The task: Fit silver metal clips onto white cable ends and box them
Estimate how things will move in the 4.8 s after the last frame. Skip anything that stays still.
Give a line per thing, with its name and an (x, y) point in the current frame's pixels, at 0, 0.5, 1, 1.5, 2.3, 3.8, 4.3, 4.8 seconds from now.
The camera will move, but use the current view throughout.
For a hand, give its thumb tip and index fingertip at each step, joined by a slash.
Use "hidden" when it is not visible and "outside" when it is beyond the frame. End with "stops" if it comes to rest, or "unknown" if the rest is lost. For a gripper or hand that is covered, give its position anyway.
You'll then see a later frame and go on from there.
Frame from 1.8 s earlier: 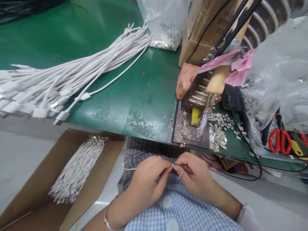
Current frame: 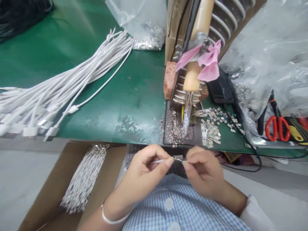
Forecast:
single white cable: (160, 161) (167, 155) (170, 151) (177, 145) (178, 145) (29, 203) hidden hidden
silver metal clip: (179, 157) (182, 149) (184, 145) (183, 144) (182, 144) (41, 186) hidden hidden
thin solder wire: (182, 161) (186, 151) (187, 146) (187, 145) (186, 147) hidden hidden hidden
left hand: (170, 160)/(169, 167) (173, 155)/(178, 155) (175, 153)/(180, 151) (173, 152)/(180, 148) (169, 155)/(179, 149) (38, 194)/(38, 189) (104, 175)/(103, 169) outside/(14, 172)
right hand: (187, 165)/(188, 167) (189, 156)/(192, 162) (191, 151)/(194, 157) (191, 150)/(193, 156) (192, 154)/(195, 160) unknown

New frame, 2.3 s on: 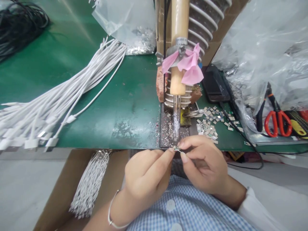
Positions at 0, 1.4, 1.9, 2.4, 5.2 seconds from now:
single white cable: (172, 150) (37, 212) hidden hidden hidden
silver metal clip: (176, 148) (47, 195) hidden hidden hidden
left hand: (164, 160)/(173, 154) (45, 203)/(44, 198) (107, 181)/(105, 175) outside/(15, 186) outside/(0, 64)

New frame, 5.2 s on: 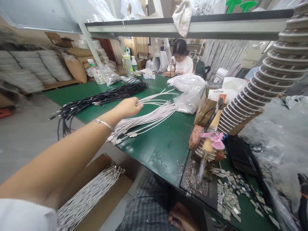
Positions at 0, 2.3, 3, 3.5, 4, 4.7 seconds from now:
small bunch of white cables: (144, 101) (117, 117) (116, 195) (100, 195) (122, 203) (164, 220)
left hand: (141, 106)/(139, 107) (131, 108)/(135, 122) (126, 181)/(128, 201) (75, 149)/(81, 163) (167, 215)/outside outside

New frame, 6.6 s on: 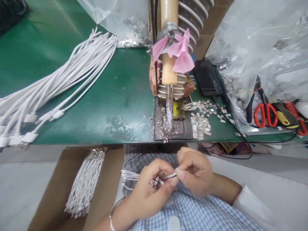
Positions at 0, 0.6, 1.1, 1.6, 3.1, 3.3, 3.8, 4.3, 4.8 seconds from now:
small bunch of white cables: (153, 182) (152, 176) hidden hidden (131, 172) (143, 168) (143, 168) (143, 151) (142, 144)
silver metal clip: hidden hidden hidden hidden hidden (181, 160) (173, 160) (173, 145) (172, 138)
thin solder wire: hidden (205, 149) (225, 118) (221, 117) hidden (180, 163) (178, 160) (175, 148) (175, 143)
left hand: (174, 178)/(172, 180) (171, 169)/(169, 175) unknown
right hand: (178, 170)/(183, 176) (224, 158)/(217, 158) (230, 121)/(227, 124) (225, 119)/(224, 121) unknown

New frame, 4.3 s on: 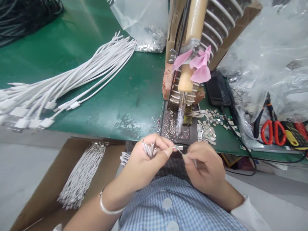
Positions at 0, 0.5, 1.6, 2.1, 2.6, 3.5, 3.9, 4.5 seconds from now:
small bunch of white cables: (149, 150) (150, 143) (151, 147) (151, 144) (150, 144) (152, 144) (151, 145) (151, 149)
silver metal clip: (179, 148) (179, 141) (178, 142) (179, 140) (178, 140) (178, 141) (178, 142) (178, 145)
thin solder wire: (181, 152) (181, 146) (182, 146) (181, 145) (180, 145) (180, 146) (179, 146) (181, 149)
left hand: (171, 149)/(167, 155) (172, 143)/(168, 148) (171, 145)/(170, 152) (172, 144)/(170, 150) (172, 144)/(170, 150) (173, 145)/(170, 151) (173, 146)/(169, 153) (173, 149)/(169, 156)
right hand: (187, 159)/(186, 162) (187, 154)/(187, 157) (187, 154)/(187, 155) (186, 152)/(186, 154) (186, 153)/(186, 155) (185, 152)/(184, 153) (184, 153)/(183, 155) (186, 154)/(186, 157)

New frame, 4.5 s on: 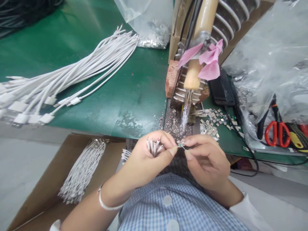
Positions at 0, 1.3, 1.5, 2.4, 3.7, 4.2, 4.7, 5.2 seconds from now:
small bunch of white cables: (154, 148) (156, 150) (153, 148) (151, 143) (151, 149) (158, 171) (165, 179) (162, 179)
silver metal clip: (181, 144) (179, 154) (182, 150) (183, 142) (181, 146) (188, 188) (190, 209) (192, 206)
thin solder wire: (184, 148) (181, 155) (189, 143) (182, 145) (181, 149) hidden hidden hidden
left hand: (176, 148)/(172, 156) (175, 155)/(174, 163) (175, 152)/(172, 159) (175, 143)/(173, 149) (174, 147)/(173, 153) (180, 169)/(170, 184) (183, 182)/(173, 188) (183, 179)/(178, 187)
right hand: (189, 154)/(189, 157) (185, 155)/(182, 159) (192, 152)/(191, 152) (188, 152)/(186, 156) (188, 156)/(185, 161) (206, 194)/(202, 203) (186, 181)/(181, 182) (192, 179)/(188, 178)

